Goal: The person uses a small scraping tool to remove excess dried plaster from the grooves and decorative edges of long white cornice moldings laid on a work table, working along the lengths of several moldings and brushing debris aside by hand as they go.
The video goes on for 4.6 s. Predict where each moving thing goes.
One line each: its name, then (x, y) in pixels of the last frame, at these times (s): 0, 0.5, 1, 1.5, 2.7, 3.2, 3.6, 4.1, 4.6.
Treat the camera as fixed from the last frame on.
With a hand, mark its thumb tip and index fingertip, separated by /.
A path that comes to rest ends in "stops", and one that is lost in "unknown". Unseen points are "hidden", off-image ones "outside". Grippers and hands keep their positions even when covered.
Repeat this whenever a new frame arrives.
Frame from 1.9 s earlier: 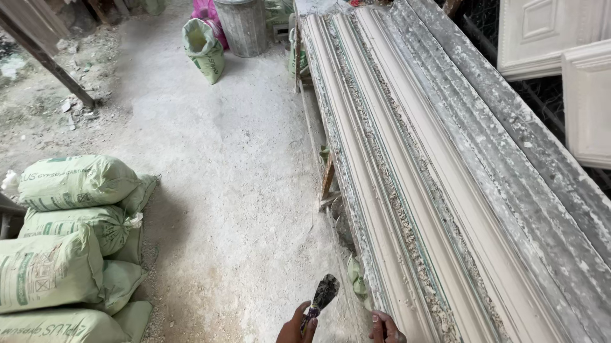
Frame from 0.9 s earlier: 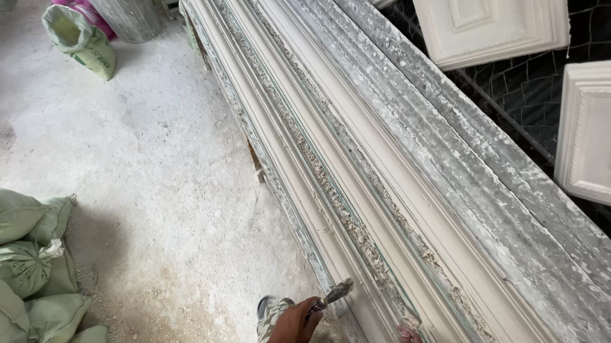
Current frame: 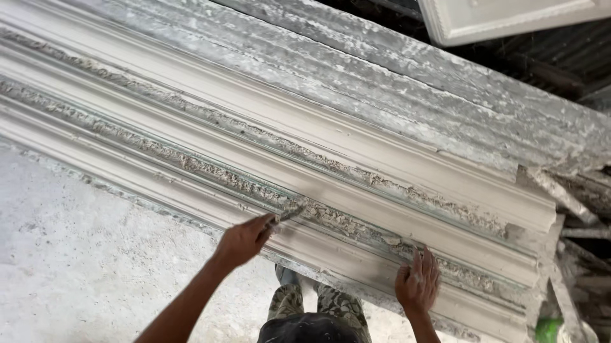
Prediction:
small metal scraper with purple handle: (281, 218) (272, 193) (284, 198) (290, 199) (358, 239) (365, 241) (381, 245) (381, 244) (392, 247)
left hand: (272, 230)/(272, 214) (259, 202)/(266, 197) (267, 203)/(277, 199) (275, 208)/(289, 205) (334, 244)/(346, 240) (349, 252)/(357, 248) (358, 256)/(373, 247) (361, 249)/(376, 247) (370, 252)/(385, 250)
right hand: (405, 265)/(417, 248) (446, 267)/(464, 257) (443, 269)/(464, 259) (443, 269)/(465, 261) (443, 272)/(460, 262) stops

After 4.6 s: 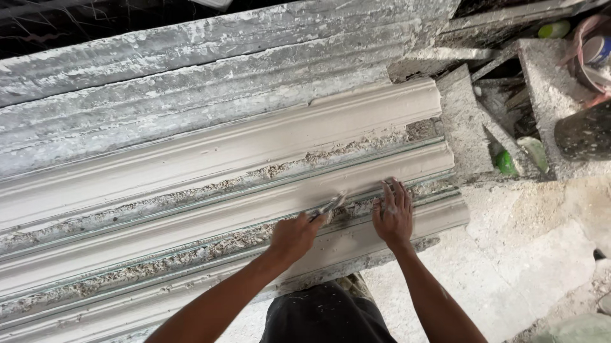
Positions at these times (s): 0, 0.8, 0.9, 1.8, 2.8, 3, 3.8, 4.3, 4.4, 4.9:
small metal scraper with purple handle: (325, 209) (361, 191) (383, 185) (428, 171) (260, 260) (209, 295) outside outside outside outside
left hand: (309, 228)/(320, 216) (353, 210)/(359, 200) (376, 200)/(382, 192) (419, 184)/(422, 180) (276, 274)/(260, 267) (227, 305)/(215, 296) outside outside outside outside
right hand: (378, 200)/(385, 181) (446, 176)/(460, 162) (449, 173)/(458, 160) (448, 173)/(449, 162) (289, 220)/(289, 217) (238, 266)/(235, 257) outside outside outside outside

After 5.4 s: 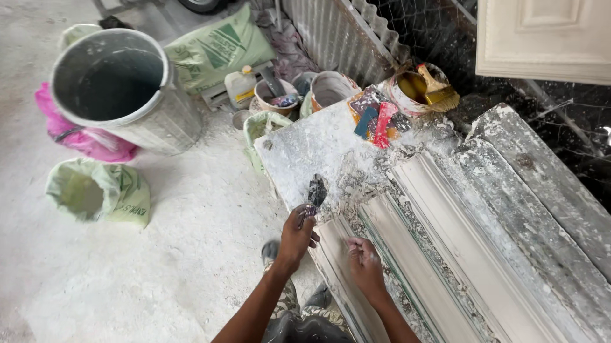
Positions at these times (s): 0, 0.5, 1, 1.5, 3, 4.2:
small metal scraper with purple handle: (312, 199) (312, 193) (290, 214) (283, 213) (307, 194) (359, 293)
left hand: (312, 219)/(311, 207) (291, 217)/(308, 196) (277, 234)/(291, 217) (268, 230)/(287, 215) (300, 197)/(303, 209) (347, 276)/(369, 266)
right hand: (352, 245)/(351, 240) (347, 228)/(349, 220) (350, 236)/(350, 224) (320, 218)/(320, 207) (362, 235)/(364, 248) (349, 304)/(364, 301)

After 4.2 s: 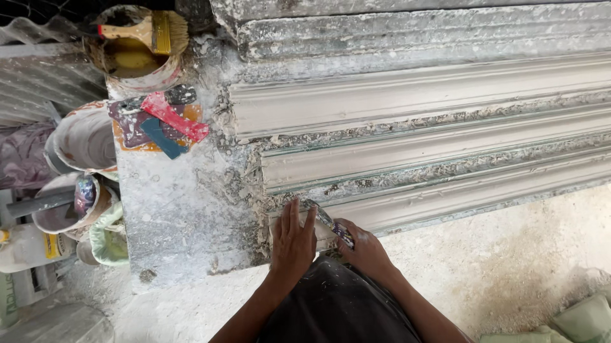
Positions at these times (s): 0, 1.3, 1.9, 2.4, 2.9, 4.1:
small metal scraper with purple handle: (329, 223) (338, 90) (298, 91) (280, 78) (268, 107) (234, 102)
left hand: (312, 231)/(311, 207) (323, 105)/(320, 99) (282, 110)/(282, 107) (281, 103)/(276, 101) (270, 113)/(263, 104) (196, 109)/(225, 95)
right hand: (336, 239)/(337, 220) (345, 94)/(335, 85) (300, 94)/(293, 89) (290, 82)/(297, 98) (399, 127)/(400, 119) (426, 130)/(431, 112)

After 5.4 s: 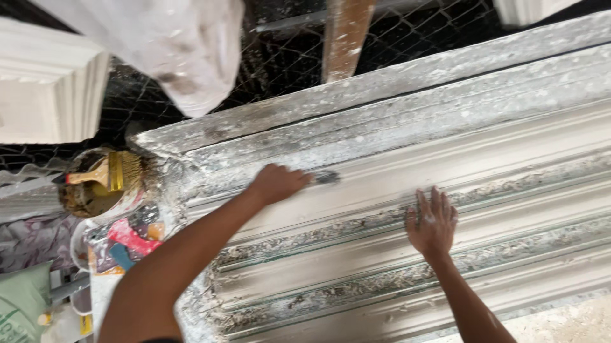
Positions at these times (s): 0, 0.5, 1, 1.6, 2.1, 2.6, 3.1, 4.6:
small metal scraper with purple handle: (317, 178) (357, 160) (453, 138) (491, 130) (495, 127) (590, 99) outside outside
left hand: (297, 183)/(309, 175) (339, 165)/(347, 160) (437, 136)/(438, 137) (475, 125)/(482, 125) (474, 127)/(488, 120) (575, 97)/(567, 100) outside outside
right hand: (411, 208)/(420, 188) (415, 217)/(421, 194) (546, 167)/(556, 150) (536, 172)/(548, 155) outside outside outside outside

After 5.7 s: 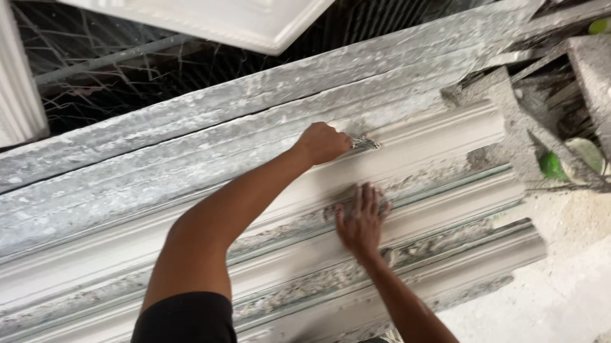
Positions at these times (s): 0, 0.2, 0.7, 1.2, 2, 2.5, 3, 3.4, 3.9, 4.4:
small metal scraper with purple handle: (356, 144) (346, 143) (353, 141) (384, 134) (400, 127) (448, 113) (472, 108) (434, 102) (399, 117) (321, 259)
left hand: (341, 144)/(337, 145) (324, 146)/(327, 143) (334, 141)/(348, 135) (370, 134)/(377, 129) (389, 130)/(384, 127) (438, 112)/(428, 114) (455, 106)/(447, 110) (425, 106)/(432, 109) (384, 132)/(386, 120) (336, 278)/(320, 263)
right hand: (341, 205)/(360, 183) (343, 213)/(355, 189) (470, 160)/(480, 138) (469, 163)/(480, 142) (468, 163)/(479, 142) (470, 161)/(480, 141) (472, 161)/(480, 143) (471, 161)/(478, 141) (473, 156)/(479, 135) (364, 233)/(360, 226)

